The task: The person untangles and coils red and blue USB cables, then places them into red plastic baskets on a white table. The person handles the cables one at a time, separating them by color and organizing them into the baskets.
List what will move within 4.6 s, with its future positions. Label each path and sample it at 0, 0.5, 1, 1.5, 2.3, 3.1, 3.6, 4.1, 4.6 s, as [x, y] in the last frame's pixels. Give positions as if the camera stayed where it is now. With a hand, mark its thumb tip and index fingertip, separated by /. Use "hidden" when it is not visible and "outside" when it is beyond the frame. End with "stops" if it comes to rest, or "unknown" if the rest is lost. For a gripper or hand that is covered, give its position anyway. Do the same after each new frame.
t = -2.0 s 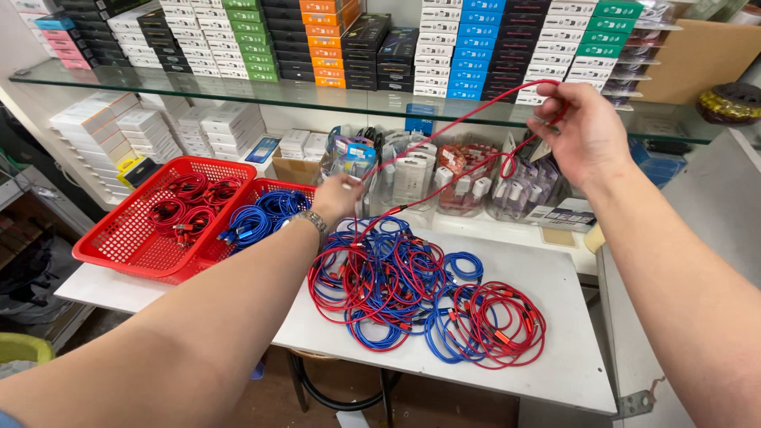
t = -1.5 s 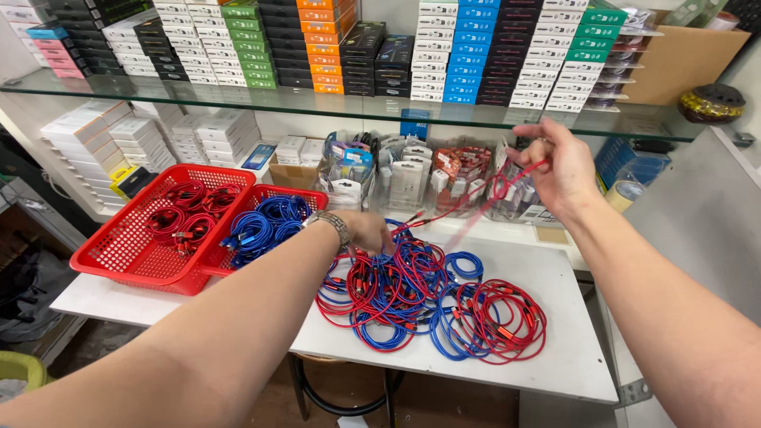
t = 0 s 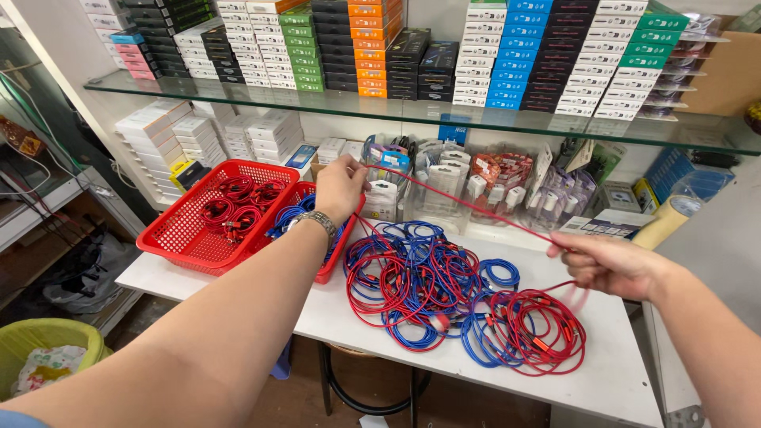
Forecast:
red multi-head USB cable: [458, 202] [466, 201] [467, 209] [471, 155] [499, 155] [498, 174] [484, 167] [504, 195] [475, 186]
left hand: [366, 167]/[364, 172] [446, 206]/[438, 203] [449, 192]/[453, 191] [411, 186]/[414, 201] [456, 152]/[473, 162] [483, 179]/[487, 198] [489, 122]/[508, 128] [501, 177]/[505, 210] [491, 167]/[492, 174]
right hand: [557, 235]/[553, 254] [485, 207]/[472, 220] [474, 213]/[467, 212] [511, 175]/[498, 175] [554, 179]/[545, 181] [552, 159]/[532, 174] [464, 252]/[442, 263] [590, 162]/[581, 165] [481, 232]/[469, 249]

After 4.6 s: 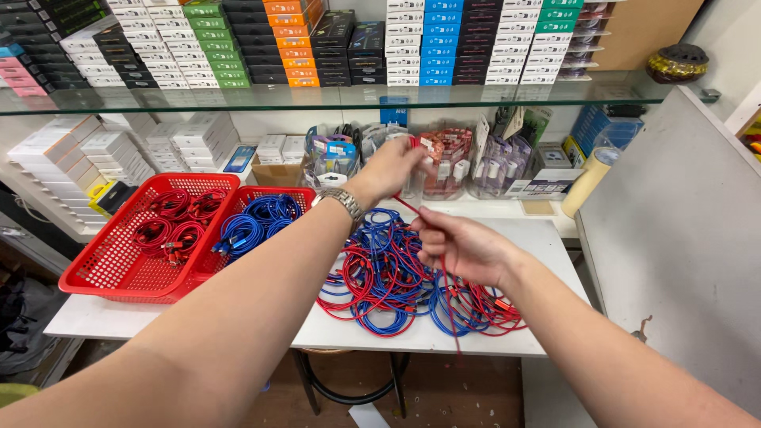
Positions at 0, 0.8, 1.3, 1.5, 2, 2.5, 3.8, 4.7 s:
red multi-head USB cable: [414, 166] [355, 161] [373, 171] [369, 154] [388, 213] [412, 189] [384, 207] [188, 214]
left hand: [426, 145]/[429, 152] [377, 161]/[374, 167] [368, 128]/[378, 150] [376, 113]/[389, 126] [405, 190]/[408, 211] [400, 183]/[401, 189] [376, 201]/[373, 201] [183, 228]/[179, 226]
right hand: [425, 211]/[417, 229] [384, 228]/[368, 242] [415, 180]/[412, 187] [380, 217]/[368, 228] [437, 178]/[427, 191] [426, 176]/[418, 186] [398, 206]/[387, 189] [214, 219]/[223, 205]

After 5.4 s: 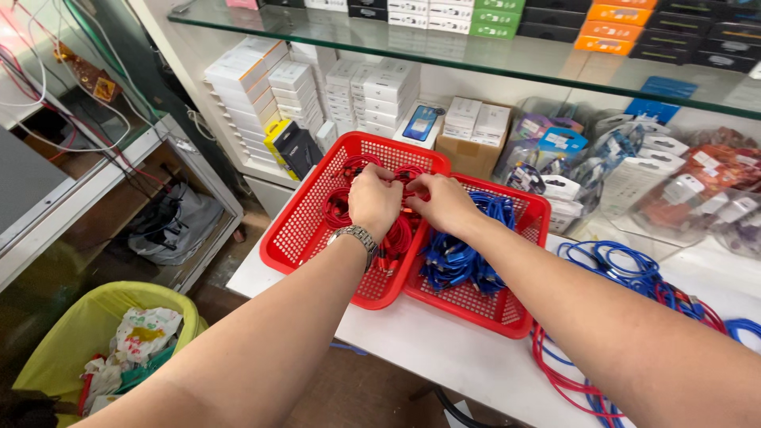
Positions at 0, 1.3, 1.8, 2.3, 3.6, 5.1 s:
red multi-head USB cable: [401, 214] [401, 237] stops
left hand: [395, 183]/[388, 179] outside/[746, 322] outside outside/[740, 284] [613, 236]/[614, 205] outside
right hand: [407, 202]/[412, 188] outside outside outside outside outside

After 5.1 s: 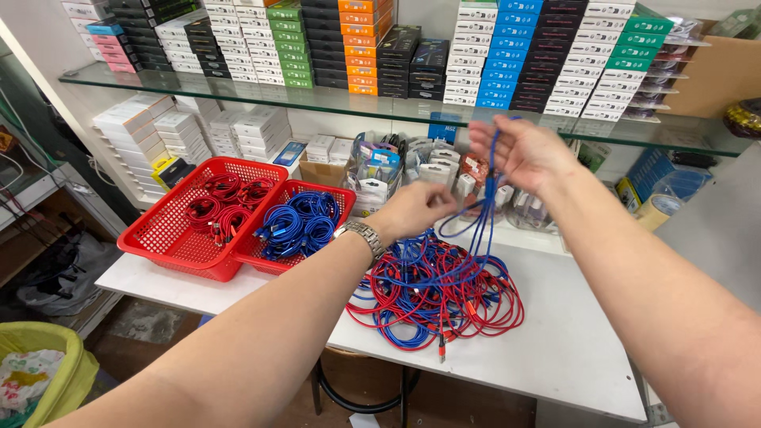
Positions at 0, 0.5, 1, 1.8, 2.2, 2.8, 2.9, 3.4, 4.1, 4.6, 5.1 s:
blue multi-head USB cable: [485, 200] [477, 181] [423, 201] [436, 191] [415, 227] [416, 213] [430, 212] [378, 182] [420, 212] [379, 190] [353, 197]
left hand: [454, 211]/[447, 209] [470, 199]/[469, 215] [305, 192]/[324, 192] [444, 285]/[437, 282] [427, 217]/[426, 229] [398, 203]/[405, 216] [406, 213]/[416, 225] [406, 168]/[419, 170] [414, 190]/[426, 207] [347, 165]/[362, 161] [358, 169]/[370, 185]
right hand: [500, 116]/[492, 120] [523, 139]/[517, 133] [573, 195]/[564, 189] [454, 129]/[430, 133] [433, 226]/[423, 226] [460, 182]/[452, 202] [487, 160]/[478, 167] [466, 238]/[462, 264] [496, 228]/[503, 194] [502, 200]/[506, 202] [395, 230]/[387, 243]

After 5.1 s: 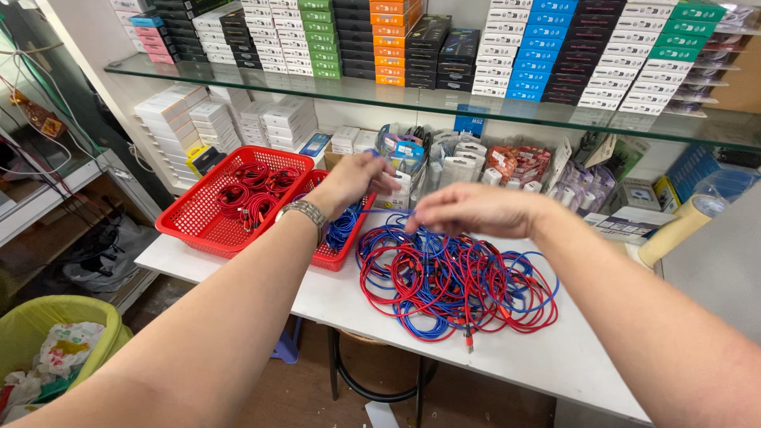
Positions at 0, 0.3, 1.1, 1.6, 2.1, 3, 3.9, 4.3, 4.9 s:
blue multi-head USB cable: [378, 184] [433, 216] [435, 156] [400, 185] [416, 227] [399, 198] [400, 156] [442, 222] [431, 183]
left hand: [384, 156]/[395, 173] [437, 177]/[443, 207] [412, 119]/[416, 133] [421, 205]/[412, 200] [419, 225]/[410, 237] [417, 207]/[408, 214] [391, 126]/[404, 126] [450, 193]/[456, 223] [431, 162]/[437, 161]
right hand: [420, 218]/[411, 231] [478, 163]/[479, 169] [496, 162]/[485, 172] [468, 218]/[457, 229] [543, 180]/[532, 185] [488, 191]/[459, 192] [434, 252]/[423, 261] [516, 147]/[499, 153] [440, 214]/[449, 214]

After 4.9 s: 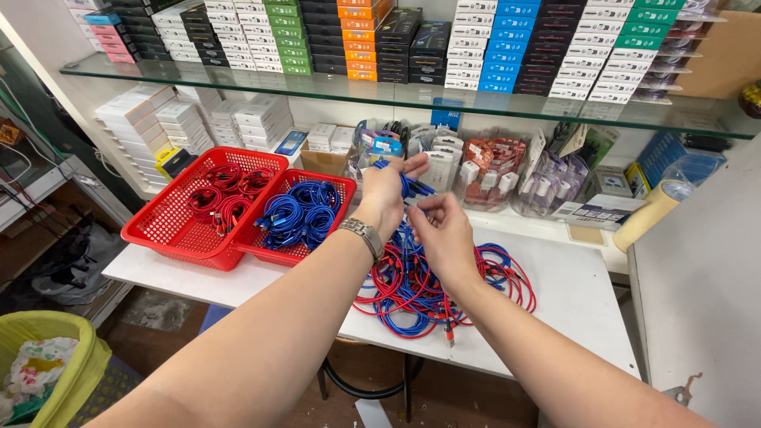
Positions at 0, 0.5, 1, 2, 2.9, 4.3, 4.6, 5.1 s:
blue multi-head USB cable: [402, 181] [413, 180] [403, 187] [398, 201] [319, 212] [293, 196] [310, 196] [318, 198]
left hand: [402, 160]/[408, 158] [418, 172]/[418, 178] [394, 156]/[397, 159] [392, 204]/[384, 197] [304, 214]/[307, 219] [279, 183]/[280, 191] [296, 202]/[297, 183] [320, 175]/[324, 173]
right hand: [412, 212]/[421, 211] [425, 182]/[429, 188] [431, 217]/[432, 206] [408, 200]/[409, 187] [336, 209]/[337, 199] [304, 190]/[298, 180] [333, 189]/[332, 186] [341, 179]/[335, 175]

